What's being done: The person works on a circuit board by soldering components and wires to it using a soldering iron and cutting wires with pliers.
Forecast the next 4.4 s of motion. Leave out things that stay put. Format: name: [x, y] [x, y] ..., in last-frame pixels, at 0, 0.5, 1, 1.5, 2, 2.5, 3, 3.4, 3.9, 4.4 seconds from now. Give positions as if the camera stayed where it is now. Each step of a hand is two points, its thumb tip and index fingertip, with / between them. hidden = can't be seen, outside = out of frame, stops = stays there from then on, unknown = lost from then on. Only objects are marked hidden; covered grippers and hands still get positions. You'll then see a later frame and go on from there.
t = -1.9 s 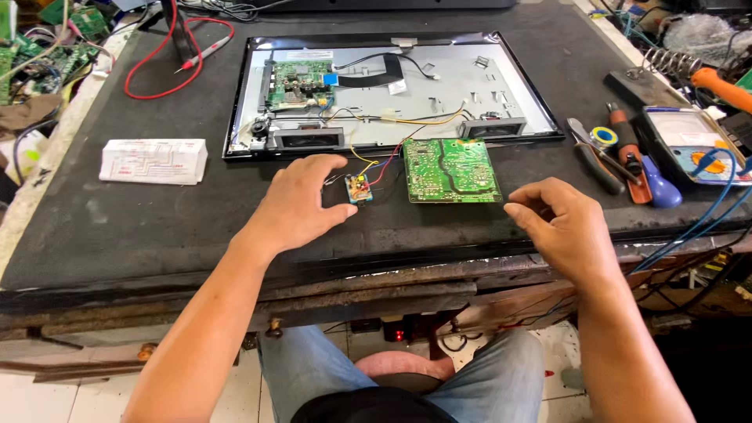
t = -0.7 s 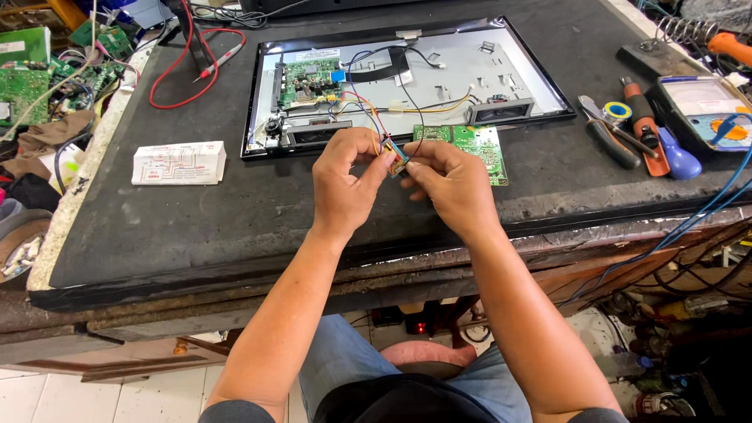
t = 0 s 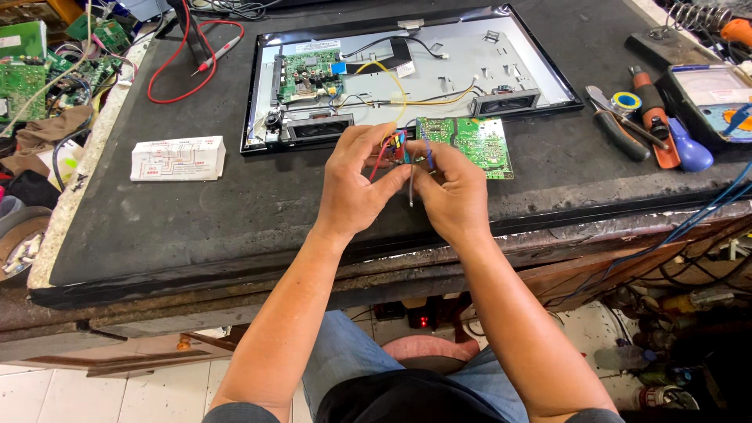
small circuit board with colored wires: [396, 148] [409, 160] [408, 160] [411, 162] [407, 162] [406, 162] [403, 163] [412, 168] [414, 172] [400, 151]
blue plastic cover: [402, 147] [416, 157] [412, 155] [410, 153] [408, 153] [407, 157] [404, 155] [403, 151] [402, 147] [402, 142]
left hand: [412, 168]/[390, 123] [416, 174]/[410, 142] [411, 173]/[410, 151] [414, 173]/[415, 161] [403, 164]/[410, 163] [403, 162]/[405, 167] [399, 160]/[400, 160] [408, 167]/[409, 168] [411, 172]/[414, 176] [404, 160]/[379, 134]
right hand: [411, 164]/[414, 146] [419, 167]/[427, 150] [419, 167]/[425, 151] [419, 169]/[426, 151] [415, 174]/[414, 156] [416, 173]/[415, 155] [416, 177]/[410, 156] [419, 171]/[416, 153] [422, 175]/[416, 158] [422, 161]/[421, 139]

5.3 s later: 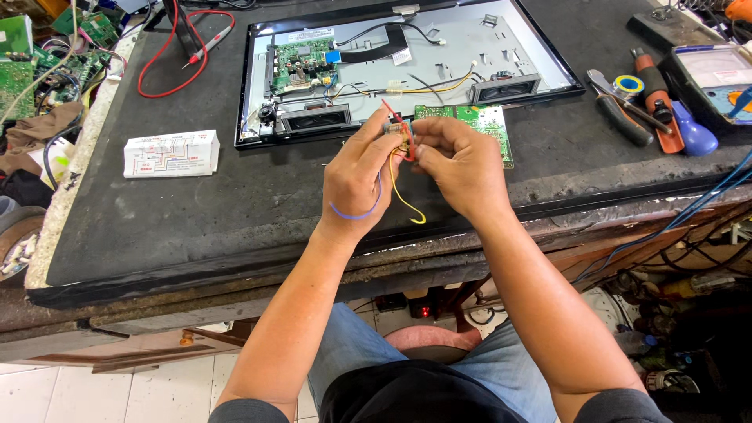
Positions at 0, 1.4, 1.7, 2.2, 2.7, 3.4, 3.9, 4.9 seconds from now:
small circuit board with colored wires: [403, 139] [403, 148] [399, 149] [400, 151] [401, 153] [397, 151] [352, 125] [365, 190]
blue plastic cover: hidden [408, 145] hidden hidden hidden [396, 167] [390, 139] [398, 147]
left hand: [401, 149]/[400, 139] [391, 151]/[396, 152] [392, 149]/[393, 150] [391, 150]/[394, 151] [390, 150]/[394, 152] [386, 143]/[388, 147] [336, 125]/[336, 121] [360, 209]/[375, 178]
right hand: [416, 148]/[413, 127] [413, 145]/[405, 133] [412, 153]/[406, 134] [411, 160]/[406, 136] [411, 163]/[406, 138] [407, 170]/[404, 130] [413, 143]/[391, 114] [704, 46]/[699, 42]

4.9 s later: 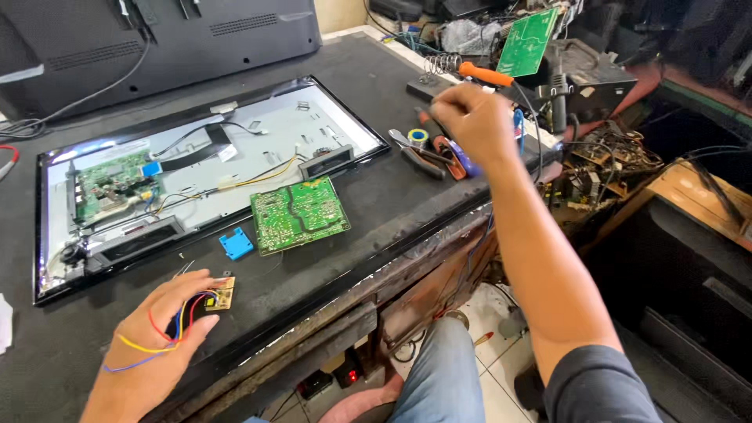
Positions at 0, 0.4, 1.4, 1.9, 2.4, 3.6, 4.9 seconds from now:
small circuit board with colored wires: [220, 294] [213, 294] [190, 301] [183, 291] [246, 252] [270, 249] [267, 265]
orange-handled soldering iron: [469, 69] [467, 71] hidden hidden [318, 211] [318, 198] [409, 109]
left hand: [211, 321]/[219, 283] [200, 328]/[200, 288] [56, 318]/[48, 320] [196, 303]/[171, 277] [231, 253]/[215, 253] [282, 268]/[260, 268] [248, 253]/[260, 249]
right hand: [436, 110]/[433, 107] [511, 73]/[531, 62] unknown

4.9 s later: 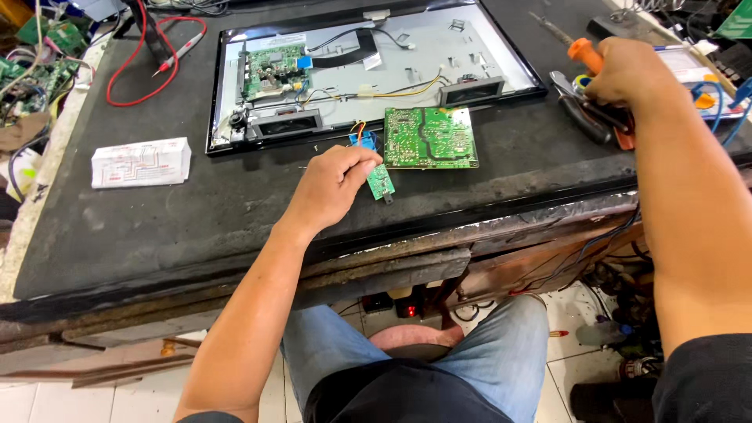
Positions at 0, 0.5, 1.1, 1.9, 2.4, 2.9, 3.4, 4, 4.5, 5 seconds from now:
small circuit board with colored wires: [380, 181] [367, 186] [360, 191] [347, 199] [347, 199] [347, 199] [347, 199] [373, 189] [391, 180] [392, 179]
orange-handled soldering iron: [582, 51] [632, 10] [456, 178] [428, 195] [453, 184] [390, 152] [393, 136] [405, 162] [425, 159] [485, 175]
blue spool of solder wire: [584, 85] [564, 64] [399, 212] [374, 240] [341, 258] [269, 207] [301, 200] stops
left hand: [370, 163]/[380, 163] [339, 159]/[351, 149] [394, 248]/[369, 182] [393, 237]/[369, 220] [368, 267]/[343, 240] [304, 216]/[270, 193] [343, 182]/[343, 185] [357, 172]/[362, 176] [377, 159]/[382, 162] [385, 167]/[386, 170]
right hand: [596, 92]/[599, 67] [576, 76]/[607, 56] [410, 226]/[435, 214] [390, 233]/[394, 231] [408, 226]/[419, 221] [358, 189]/[364, 191] [368, 171]/[374, 173] [383, 200]/[387, 179] [399, 194]/[406, 173] [492, 200]/[505, 184]

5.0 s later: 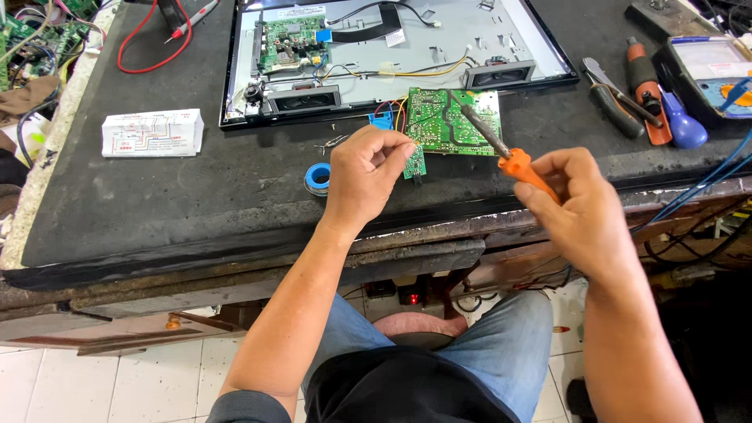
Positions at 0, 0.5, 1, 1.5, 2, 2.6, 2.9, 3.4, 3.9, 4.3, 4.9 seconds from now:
orange-handled soldering iron: [515, 162] [525, 170] [516, 172] [511, 178] [507, 177] stops
left hand: [410, 147]/[411, 151] [409, 153]/[399, 165] [405, 159]/[397, 169] [404, 160]/[396, 169] [407, 160]/[397, 170] [408, 160]/[398, 171] stops
right hand: [520, 189]/[535, 172] [537, 188]/[547, 173] [533, 189]/[538, 171] [528, 189]/[527, 180] [524, 190]/[524, 181] stops

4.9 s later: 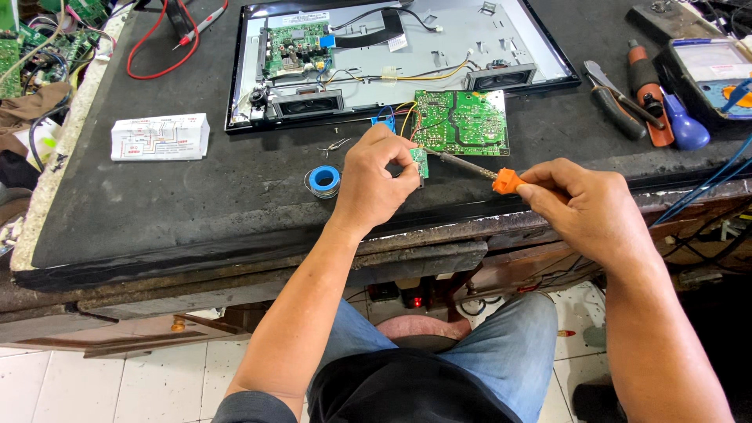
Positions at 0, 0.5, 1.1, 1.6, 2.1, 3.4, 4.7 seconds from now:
orange-handled soldering iron: [505, 181] [505, 182] [506, 179] [507, 177] [505, 178] [442, 137] [524, 204]
left hand: [411, 166]/[404, 175] [410, 163]/[405, 173] [411, 164]/[403, 174] [410, 164]/[404, 174] [408, 162]/[405, 172] [395, 154]/[407, 148] [432, 160]/[430, 163]
right hand: [525, 189]/[523, 185] [523, 190]/[522, 185] [525, 190]/[524, 183] [526, 192]/[526, 175] [526, 189]/[524, 175] [428, 178]/[441, 165] [533, 220]/[539, 207]

